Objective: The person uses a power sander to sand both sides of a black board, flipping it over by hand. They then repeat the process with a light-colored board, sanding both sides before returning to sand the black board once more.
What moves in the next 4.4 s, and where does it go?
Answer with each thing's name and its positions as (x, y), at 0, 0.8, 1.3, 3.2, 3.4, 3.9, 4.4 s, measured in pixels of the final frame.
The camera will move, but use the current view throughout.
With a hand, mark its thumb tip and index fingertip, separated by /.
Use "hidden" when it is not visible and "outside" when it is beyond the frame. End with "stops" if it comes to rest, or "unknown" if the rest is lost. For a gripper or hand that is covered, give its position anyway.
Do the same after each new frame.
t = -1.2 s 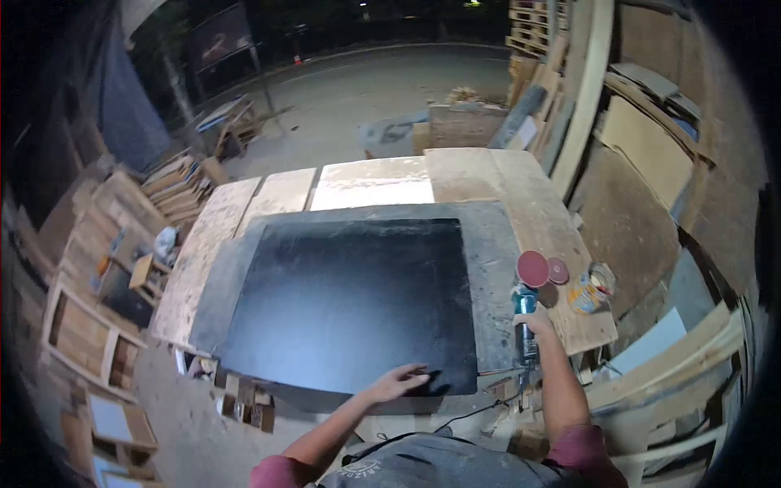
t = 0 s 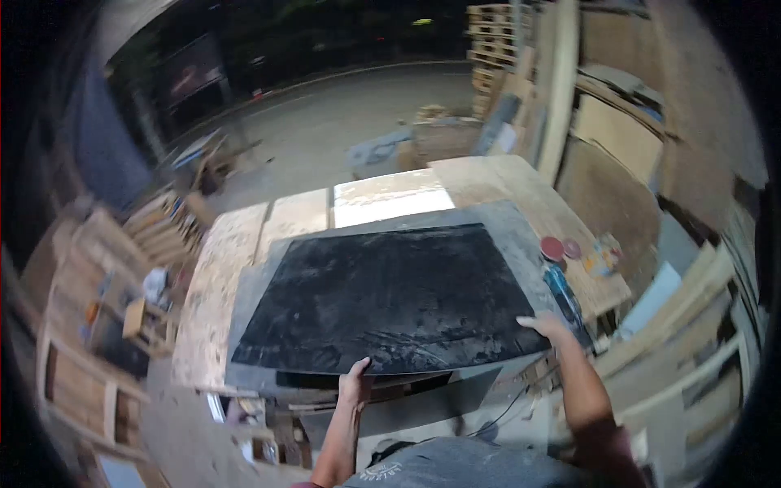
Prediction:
black board with light-colored back: (388, 299) (537, 334) hidden hidden hidden outside outside
left hand: (366, 359)/(368, 354) (287, 367)/(306, 348) outside outside outside outside outside
right hand: (521, 320)/(526, 318) (631, 441)/(622, 433) unknown

